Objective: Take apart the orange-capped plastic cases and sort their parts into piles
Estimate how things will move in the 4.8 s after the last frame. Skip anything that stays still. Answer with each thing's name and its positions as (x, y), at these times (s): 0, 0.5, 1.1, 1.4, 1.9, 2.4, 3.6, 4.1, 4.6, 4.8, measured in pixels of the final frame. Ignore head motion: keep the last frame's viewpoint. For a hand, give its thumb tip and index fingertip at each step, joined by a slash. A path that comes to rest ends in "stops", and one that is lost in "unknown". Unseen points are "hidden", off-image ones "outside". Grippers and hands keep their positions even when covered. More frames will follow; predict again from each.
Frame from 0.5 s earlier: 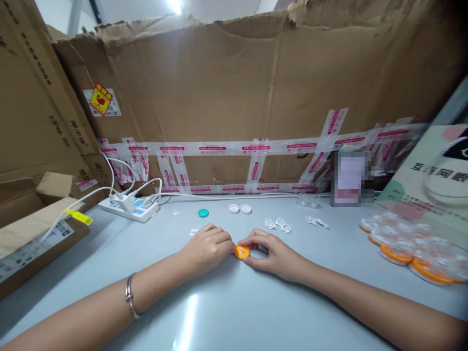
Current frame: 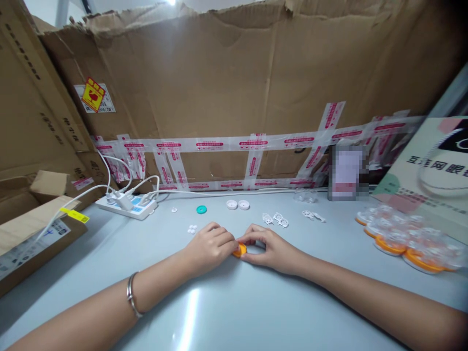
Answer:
orange round cap: (241, 251) (242, 250) (239, 249) (238, 250) (238, 251) (238, 251) (196, 209) stops
left hand: (236, 245)/(236, 248) (237, 247)/(235, 250) (234, 238)/(235, 243) (229, 236)/(229, 240) (159, 221)/(161, 224) (166, 224)/(164, 228) (190, 210)/(196, 214) (216, 225)/(223, 226) (234, 252)/(240, 259) (233, 251)/(240, 260)
right hand: (243, 257)/(233, 247) (242, 256)/(234, 248) (243, 257)/(234, 247) (242, 258)/(233, 247) (242, 258)/(235, 250) (242, 259)/(236, 250) (246, 239)/(237, 234) (248, 231)/(241, 231) unknown

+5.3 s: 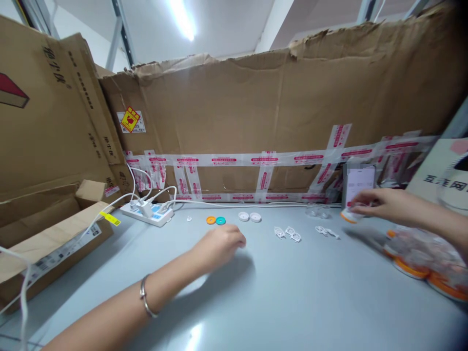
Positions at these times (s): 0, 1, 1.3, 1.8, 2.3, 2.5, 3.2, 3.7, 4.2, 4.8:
small white plastic gear: (242, 246) (187, 217) stops
orange round cap: (348, 218) (269, 272) (267, 272) hidden hidden hidden hidden hidden hidden hidden
clear plastic cup: (353, 209) (270, 255) (272, 257) (260, 256) (259, 254) (260, 254) (257, 254) (257, 254) (259, 252) (304, 201)
white round plastic base: (350, 214) (269, 266) (268, 265) (256, 263) stops
left hand: (236, 239)/(242, 247) (182, 216)/(186, 215) (214, 225)/(214, 217) (268, 279)/(253, 262) (266, 279)/(254, 262) stops
right hand: (349, 211)/(352, 210) (268, 261)/(262, 251) (271, 279)/(263, 248) (256, 271)/(259, 257) (259, 265)/(257, 248) (258, 264)/(266, 246) (260, 263)/(265, 246) (260, 265)/(259, 245) (254, 262)/(253, 254) (301, 203)/(302, 195)

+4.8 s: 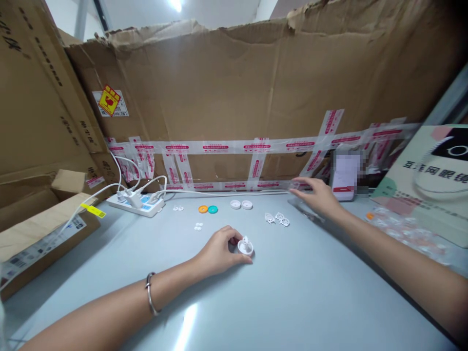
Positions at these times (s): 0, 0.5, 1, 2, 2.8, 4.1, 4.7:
clear plastic cup: (294, 187) (291, 197) stops
white round plastic base: (246, 249) (246, 249) (244, 248) (249, 258) (254, 271) stops
white plastic holder stem: (246, 242) (246, 242) (246, 241) (259, 220) (248, 234) (248, 236) (245, 233)
left hand: (253, 263)/(245, 248) (253, 263)/(244, 248) (252, 262)/(245, 248) (249, 272)/(260, 255) (250, 237)/(252, 230) (246, 240)/(252, 238) (246, 237)/(246, 232)
right hand: (291, 190)/(291, 182) (289, 196)/(292, 188) (242, 249)/(242, 243) (258, 220)/(261, 214) (252, 234)/(253, 230) (246, 237)/(250, 237) (250, 227)/(251, 231)

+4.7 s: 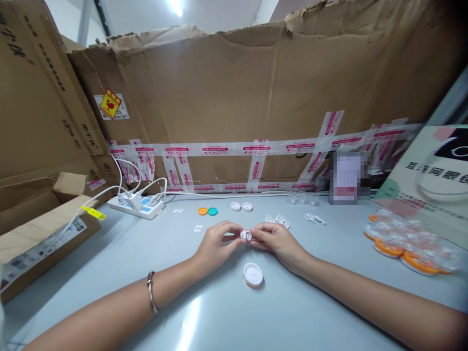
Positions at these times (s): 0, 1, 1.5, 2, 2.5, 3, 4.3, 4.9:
white plastic holder stem: (244, 236) (241, 230) (239, 230) (239, 230) (232, 224) (235, 227) (245, 235) (247, 242)
white lens basket: (248, 235) (246, 235) (246, 237) (246, 237) (252, 229) (278, 215) (279, 219) (279, 219)
left hand: (244, 240)/(245, 235) (245, 235)/(240, 228) (245, 234)/(239, 229) (244, 235)/(240, 230) (238, 227)/(234, 225) (242, 232)/(235, 227) (244, 240)/(246, 236) (247, 244)/(250, 243)
right hand: (249, 230)/(250, 234) (245, 238)/(246, 238) (251, 240)/(247, 243) (255, 239)/(249, 244) (255, 234)/(254, 237) (282, 213)/(280, 217) (244, 237)/(242, 232) (244, 241)/(244, 241)

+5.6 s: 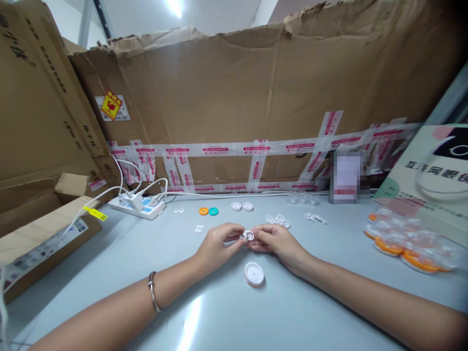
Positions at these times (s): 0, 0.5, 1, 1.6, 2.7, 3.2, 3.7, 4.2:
white plastic holder stem: (246, 237) (243, 235) (244, 238) (241, 236) (239, 237) (244, 243) (296, 198) (306, 214)
white lens basket: (251, 236) (249, 235) (249, 239) (264, 214) (273, 226) stops
right hand: (248, 233)/(247, 235) (247, 236)/(246, 232) (247, 239)/(253, 241) (265, 212)/(267, 212) (266, 218)/(267, 224) (247, 243)/(247, 245) (294, 200)/(292, 198) (302, 213)/(306, 215)

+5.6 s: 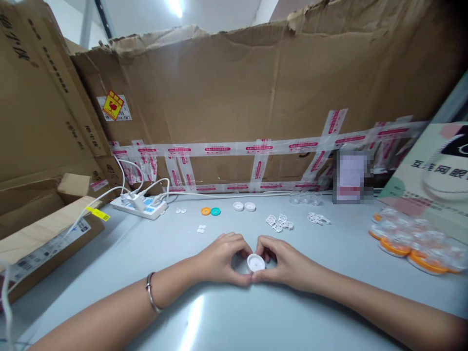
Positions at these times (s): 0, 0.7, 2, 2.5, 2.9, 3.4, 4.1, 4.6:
white round plastic base: (256, 262) (255, 262) (249, 203) stops
left hand: (252, 282)/(251, 262) (256, 278)/(253, 262) (256, 283)/(252, 262) (256, 283)/(254, 260) (255, 276)/(254, 257) (257, 269)/(253, 265) (248, 264)/(245, 270) (212, 225)/(211, 229)
right hand: (253, 279)/(261, 263) (257, 272)/(262, 264) (248, 205)/(248, 201) (258, 267)/(255, 248) (261, 276)/(254, 256) (255, 276)/(259, 264) (254, 271)/(259, 265) (258, 272)/(257, 262)

